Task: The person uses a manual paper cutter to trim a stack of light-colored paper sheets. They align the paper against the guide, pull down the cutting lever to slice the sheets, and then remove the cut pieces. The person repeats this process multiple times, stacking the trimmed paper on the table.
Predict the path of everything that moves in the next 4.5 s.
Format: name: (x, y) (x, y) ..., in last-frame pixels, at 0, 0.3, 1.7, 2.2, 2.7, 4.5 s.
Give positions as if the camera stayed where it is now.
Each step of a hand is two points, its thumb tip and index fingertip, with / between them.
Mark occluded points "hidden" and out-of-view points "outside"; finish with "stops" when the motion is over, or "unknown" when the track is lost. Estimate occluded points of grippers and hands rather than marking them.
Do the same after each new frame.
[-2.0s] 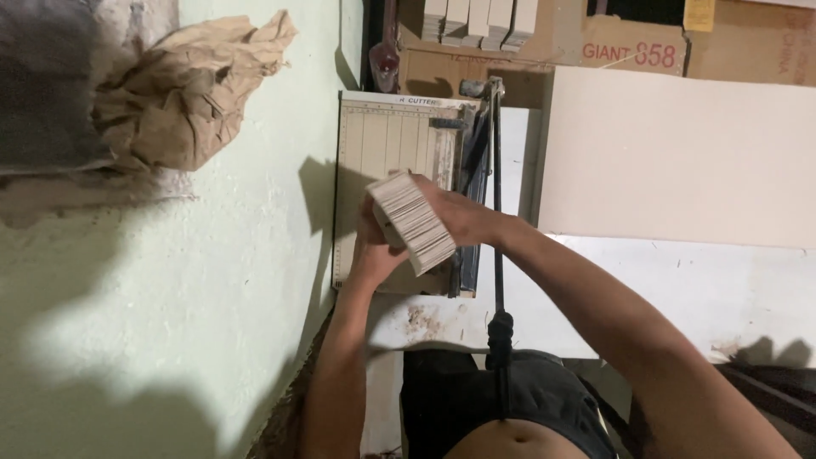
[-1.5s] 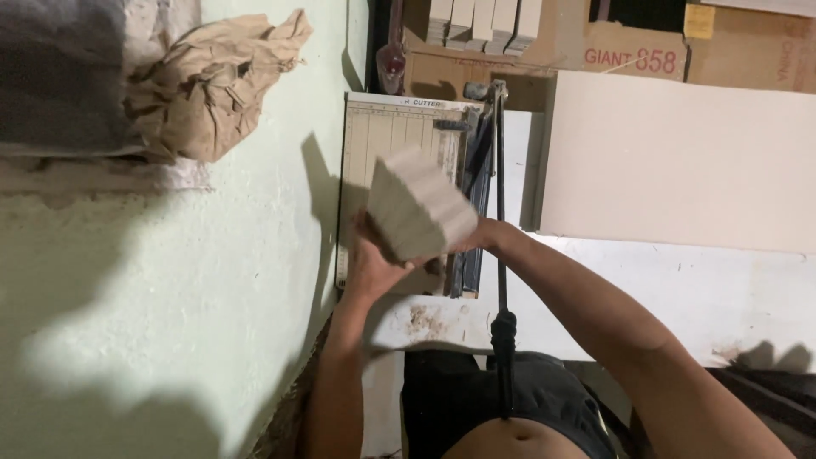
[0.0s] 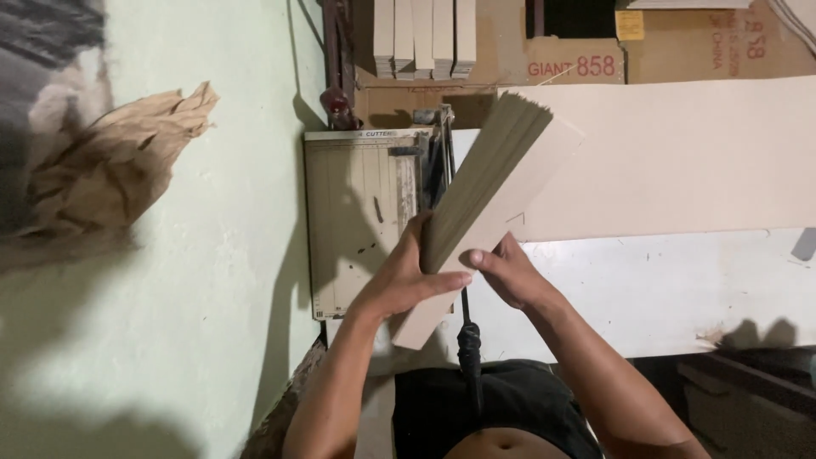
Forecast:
stack of beige paper strips: (482, 210) (499, 174) hidden hidden (434, 32) (455, 30)
left hand: (480, 280)/(437, 209) (409, 175)/(381, 166) (396, 189)/(366, 164) (397, 190)/(367, 165) (397, 193)/(369, 168) (400, 186)/(370, 172)
right hand: (462, 249)/(463, 206) (475, 169)/(480, 153) unknown

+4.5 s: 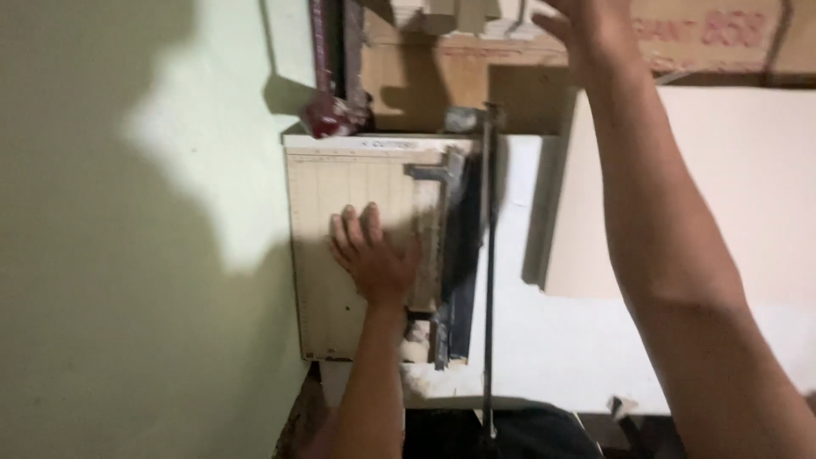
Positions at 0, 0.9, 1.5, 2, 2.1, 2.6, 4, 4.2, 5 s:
large beige paper sheet: (739, 191) (739, 191) (739, 191) (739, 191) (739, 191) (739, 191) (709, 312) (714, 345) (668, 294)
left hand: (410, 230)/(371, 206) (466, 374)/(489, 354) (449, 375)/(459, 344) outside/(579, 441) (631, 422)/(607, 369) (597, 282)/(549, 264) outside/(364, 438) (360, 455)/(356, 432) (450, 343)/(445, 298)
right hand: outside outside outside (668, 383)/(670, 365) (675, 352)/(685, 333) (656, 388)/(665, 336) (598, 389)/(604, 393) (609, 425)/(617, 429) (545, 355)/(547, 346)

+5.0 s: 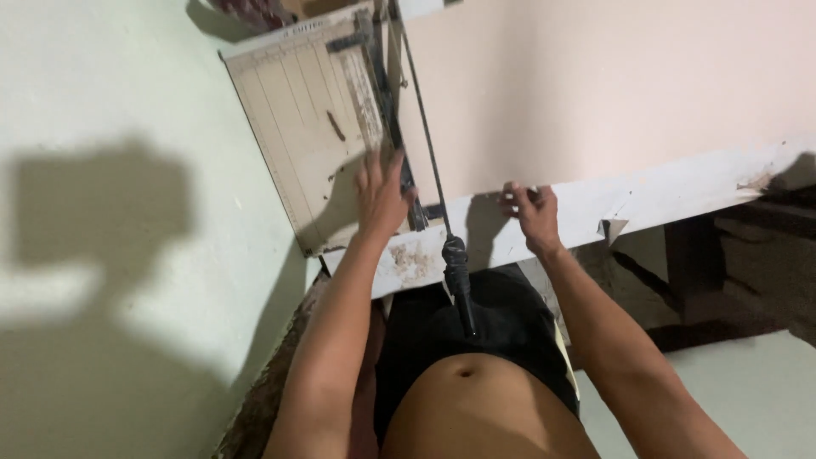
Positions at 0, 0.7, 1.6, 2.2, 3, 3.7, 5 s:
large beige paper sheet: (606, 89) (576, 114) (602, 102) (576, 121) (584, 96) (599, 84) (595, 78)
beige paper strip: hidden hidden (332, 127) (305, 117) stops
beige paper strip: hidden hidden hidden hidden hidden (407, 129) (286, 139)
left hand: (417, 190)/(400, 150) (424, 186)/(405, 117) (387, 218)/(390, 221) (422, 191)/(405, 122) (419, 188)/(405, 125) (416, 171)/(419, 169) (415, 185)/(404, 126)
right hand: (512, 186)/(516, 182) (439, 279)/(464, 216) (553, 173)/(560, 186) (513, 184)/(510, 193) (444, 260)/(455, 225) (482, 244)/(492, 224) (452, 265)/(460, 223)

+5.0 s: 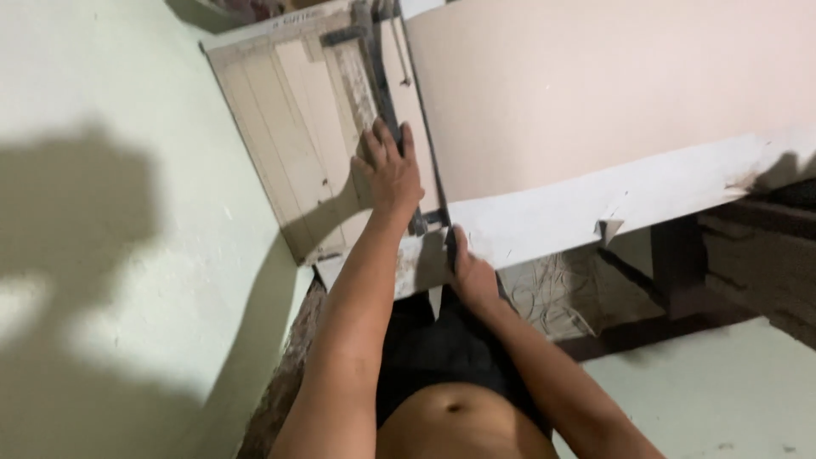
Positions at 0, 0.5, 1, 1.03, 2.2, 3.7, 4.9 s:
paper cutter lever with black handle: (433, 159) (440, 177) (440, 177) (440, 177) (440, 177) (440, 177) (440, 167)
large beige paper sheet: (606, 87) (623, 93) (613, 102) (614, 103) (614, 101) (588, 98) (610, 96)
beige paper strip: hidden (367, 133) (303, 135) (303, 135) (303, 135) hidden hidden
beige paper strip: hidden hidden hidden hidden (394, 134) (297, 122) (298, 116)
left hand: (415, 192)/(405, 131) (402, 225)/(403, 232) (426, 194)/(410, 130) (423, 194)/(408, 130) (401, 216)/(398, 230) (318, 149)/(281, 134) (418, 187)/(410, 121)
right hand: (453, 274)/(461, 231) (559, 178)/(539, 193) (517, 195)/(516, 200) (517, 194)/(514, 202) (542, 185)/(545, 195) (505, 190)/(505, 193) (449, 284)/(467, 236)

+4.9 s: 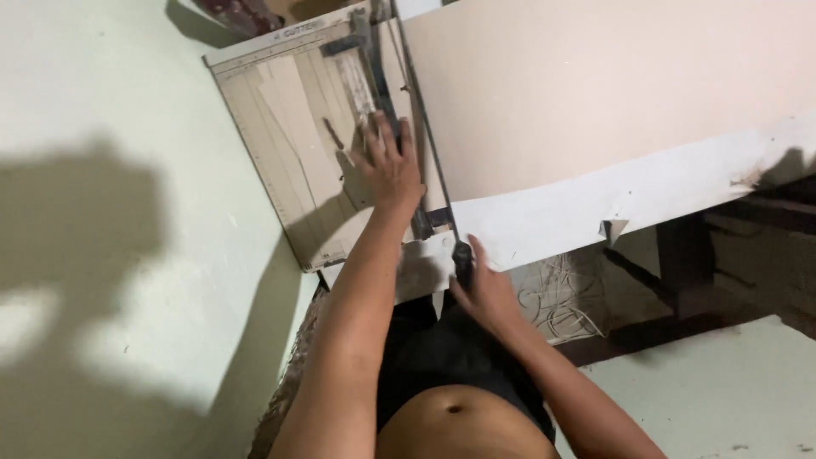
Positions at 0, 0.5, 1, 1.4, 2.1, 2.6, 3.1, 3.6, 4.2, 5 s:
large beige paper sheet: (606, 87) (610, 80) (593, 94) (597, 92) (622, 89) (620, 94) (601, 101) (605, 89) stops
beige paper strip: hidden (334, 129) (316, 127) (316, 127) (316, 127) hidden hidden hidden hidden hidden
beige paper strip: hidden hidden hidden hidden (408, 118) (322, 130) (319, 125) (319, 125) (319, 125) hidden
beige paper strip: hidden hidden hidden hidden hidden hidden hidden hidden (414, 123) (319, 128)
left hand: (416, 186)/(406, 121) (365, 220)/(370, 225) (431, 194)/(408, 129) (420, 194)/(403, 130) (415, 177)/(417, 149) (364, 213)/(375, 207) (421, 192)/(404, 126) (418, 191)/(403, 125) (438, 187)/(437, 185) (361, 217)/(361, 197)
right hand: (452, 283)/(468, 234) (545, 181)/(548, 178) (515, 186)/(520, 183) (442, 302)/(476, 241) (458, 298)/(482, 244) (543, 196)/(546, 197) (506, 189)/(505, 194) (454, 266)/(465, 229) (481, 260)/(477, 234) (527, 181)/(522, 188)

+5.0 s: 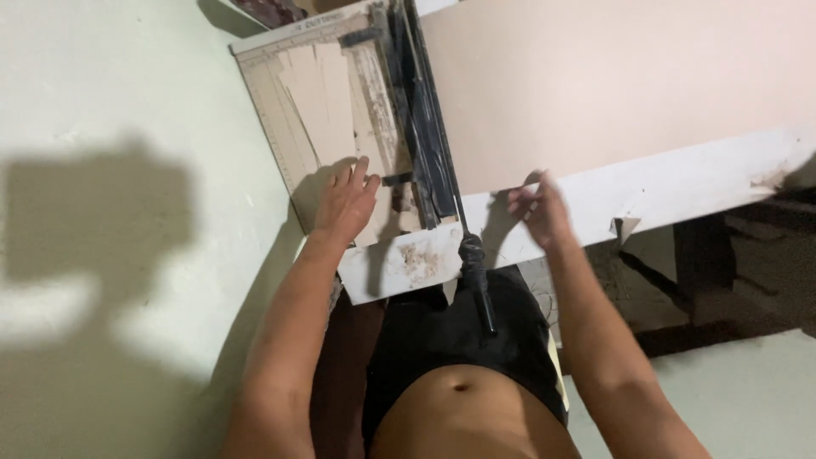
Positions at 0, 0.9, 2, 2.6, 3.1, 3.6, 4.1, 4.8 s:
paper cutter lever with black handle: (450, 166) (450, 166) (450, 166) (450, 166) (446, 141) (452, 165) (452, 165) (442, 140)
large beige paper sheet: (618, 87) (609, 105) (622, 96) (605, 98) (607, 87) (615, 89) (587, 92) (586, 84)
beige paper strip: hidden hidden (339, 126) (341, 108) (341, 108) (341, 108) hidden hidden
beige paper strip: hidden hidden hidden hidden hidden (398, 120) (337, 107) (337, 107)
left hand: (373, 205)/(374, 186) (432, 182)/(419, 120) (365, 216)/(365, 217) (437, 180)/(421, 117) (434, 182)/(420, 116) (421, 207)/(420, 211) (440, 176)/(422, 117) (431, 181)/(418, 118)
right hand: (539, 178)/(534, 185) (509, 187)/(506, 206) (548, 172)/(549, 185) (503, 185)/(501, 200) (468, 252)/(473, 222) (546, 175)/(554, 183) (525, 187)/(527, 185) (466, 261)/(474, 221)

